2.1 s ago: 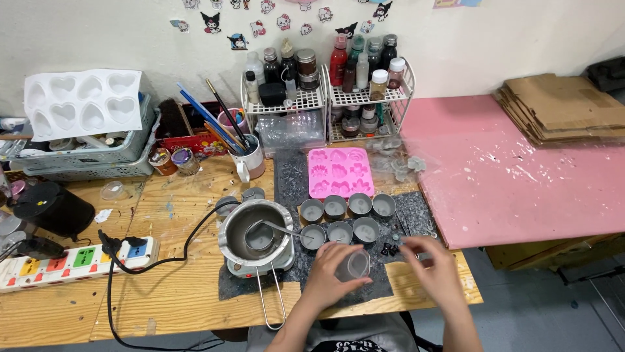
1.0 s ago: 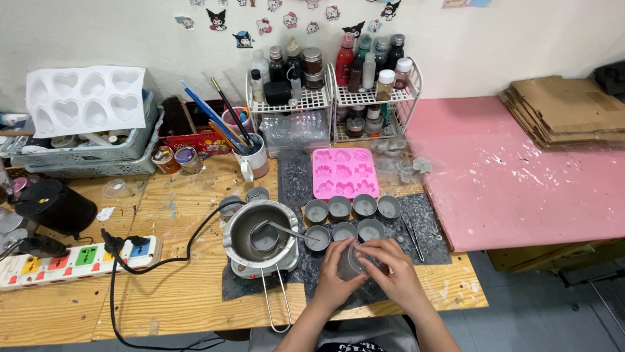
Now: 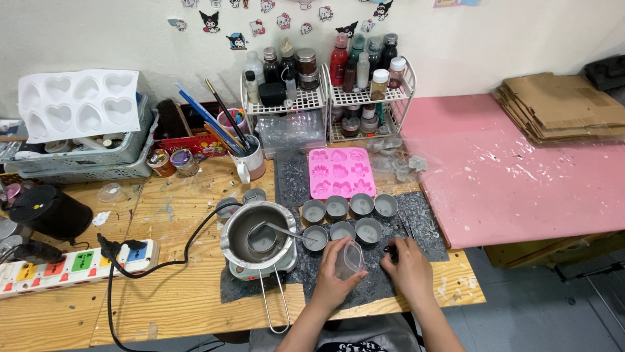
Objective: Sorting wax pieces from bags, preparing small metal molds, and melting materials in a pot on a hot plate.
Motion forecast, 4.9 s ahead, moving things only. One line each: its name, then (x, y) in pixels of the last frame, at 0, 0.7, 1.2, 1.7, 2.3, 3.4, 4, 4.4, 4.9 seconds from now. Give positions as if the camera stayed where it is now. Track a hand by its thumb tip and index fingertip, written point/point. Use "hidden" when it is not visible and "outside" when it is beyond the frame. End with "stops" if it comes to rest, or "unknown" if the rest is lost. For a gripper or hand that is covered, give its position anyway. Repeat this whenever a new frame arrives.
small clear zip bag: (351, 260) (350, 261) (350, 260) (350, 262) (349, 263) (343, 264) (359, 265) (361, 269) (361, 270)
bunch of small dark metal pieces: (392, 251) (397, 248) (370, 254) hidden hidden hidden hidden hidden hidden
left hand: (369, 275)/(349, 238) (369, 276)/(349, 238) (367, 275)/(349, 239) (369, 275)/(350, 239) (366, 277)/(348, 240) (363, 274)/(344, 238) (350, 254)/(353, 249) (355, 256)/(357, 254) (349, 257)/(354, 260)
right hand: (386, 255)/(394, 245) (390, 249)/(393, 244) (360, 256)/(358, 250) (402, 241)/(405, 228) (364, 257)/(363, 248) (351, 265)/(351, 242) (370, 258)/(368, 251) (364, 259)/(361, 256) (370, 261)/(364, 259)

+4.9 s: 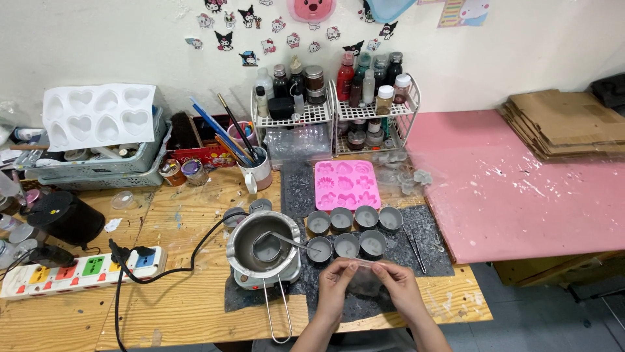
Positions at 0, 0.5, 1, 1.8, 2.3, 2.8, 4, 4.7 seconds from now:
small clear zip bag: (365, 278) (359, 280) (313, 176) (293, 190) stops
metal spoon: (286, 241) (286, 241) (286, 241) (286, 241) (286, 241) (277, 230) (280, 246) (283, 240)
left hand: (354, 264)/(359, 268) (351, 270)/(352, 269) (347, 279)/(351, 269) (327, 272)/(336, 268) (257, 325)/(286, 290) (282, 288)/(292, 297) (283, 297)/(289, 309) (281, 294)/(289, 302)
right hand: (375, 269)/(369, 267) (374, 280)/(370, 277) (326, 168)/(322, 166) (362, 191)/(365, 175) (317, 235)/(311, 211) (291, 243)/(281, 234) (296, 261)/(278, 252) (300, 259)/(284, 250)

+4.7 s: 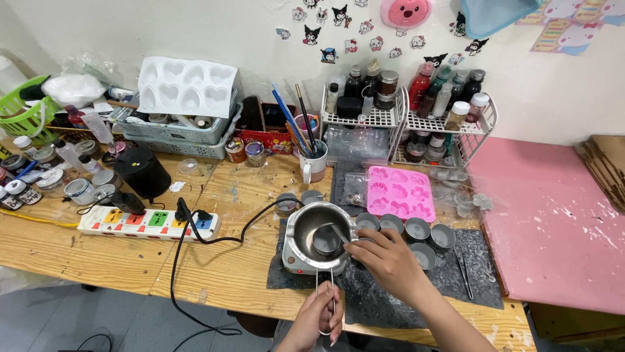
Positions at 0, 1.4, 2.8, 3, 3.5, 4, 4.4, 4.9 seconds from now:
left hand: (330, 288)/(337, 298) (338, 285)/(345, 295) (323, 284)/(335, 295) (321, 281)/(332, 293) (317, 282)/(328, 293) (317, 280)/(328, 293) (323, 281)/(334, 293) (309, 277)/(333, 293)

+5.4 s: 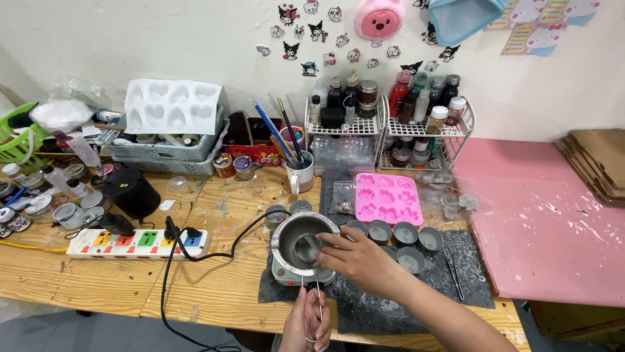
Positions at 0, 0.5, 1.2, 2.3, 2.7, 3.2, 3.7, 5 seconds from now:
steel melting pot with wire handle: (306, 244) (306, 243) (310, 245) (314, 246) (319, 246) (315, 246) (315, 247) (304, 242)
metal spoon: (316, 245) (319, 239) (328, 234) (330, 246) (330, 245) (327, 239) (331, 243) (330, 244)
left hand: (300, 287)/(322, 302) (301, 286)/(326, 301) (308, 291)/(329, 308) (303, 293)/(321, 315) (311, 293)/(328, 316) (309, 291)/(328, 312) (312, 295)/(330, 314) (303, 287)/(320, 302)
right hand: (335, 265)/(321, 255) (341, 256)/(326, 246) (340, 252)/(336, 241) (360, 271)/(340, 259) (357, 271)/(340, 258) (352, 260)/(335, 251) (359, 265)/(342, 254) (349, 258)/(339, 247)

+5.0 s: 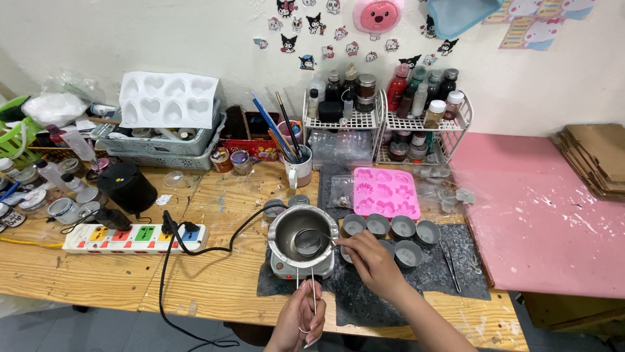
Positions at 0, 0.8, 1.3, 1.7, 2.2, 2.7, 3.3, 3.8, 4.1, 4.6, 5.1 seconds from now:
steel melting pot with wire handle: (304, 236) (307, 239) (306, 240) (307, 239) (308, 239) (308, 239) (307, 240) (312, 241) (315, 241) (309, 240) (310, 238)
left hand: (302, 280)/(319, 295) (303, 286)/(322, 298) (305, 285)/(324, 298) (308, 285)/(325, 298) (308, 285)/(326, 299) (308, 285)/(326, 299) (309, 287)/(326, 302) (319, 287)/(335, 303) (323, 289)/(338, 305) (312, 286)/(331, 301) (310, 285)/(329, 298)
right hand: (348, 252)/(338, 240) (344, 254)/(336, 243) (345, 249)/(335, 237) (342, 248)/(335, 237) (335, 250)/(328, 239) (338, 247)/(327, 238) (343, 247)/(334, 236) (340, 257)/(333, 244) (346, 266)/(339, 252) (339, 257)/(329, 246) (344, 264)/(332, 253)

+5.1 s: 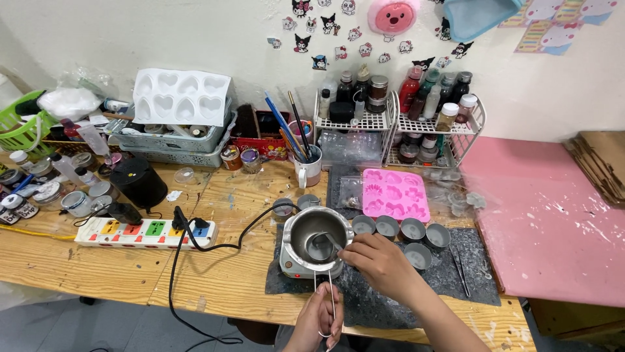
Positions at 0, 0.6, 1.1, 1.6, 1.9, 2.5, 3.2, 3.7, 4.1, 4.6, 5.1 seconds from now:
metal spoon: (334, 244) (336, 236) (337, 231) (349, 243) (339, 236) (330, 248) (338, 244) (336, 237) stops
clear bag of grey wax flowers: (475, 200) (475, 200) (475, 200) (475, 200) (475, 200) (475, 200) (475, 200) (475, 200) (475, 202) (430, 224) (419, 231)
left hand: (318, 284)/(337, 298) (317, 285)/(336, 299) (319, 287)/(337, 302) (326, 287)/(342, 304) (321, 286)/(338, 298) (318, 286)/(335, 298) (316, 290)/(334, 293) (343, 313)/(365, 313) (425, 331)/(429, 316) (411, 214)/(419, 199) (432, 229)/(408, 196)
right hand: (354, 264)/(342, 253) (353, 253)/(342, 243) (359, 252)/(349, 241) (370, 267)/(362, 254) (354, 260)/(345, 247) (347, 261)/(336, 249) (355, 261)/(350, 239) (464, 225)/(469, 215) (474, 216)/(482, 206) (451, 241)/(449, 234) (430, 240)/(418, 237)

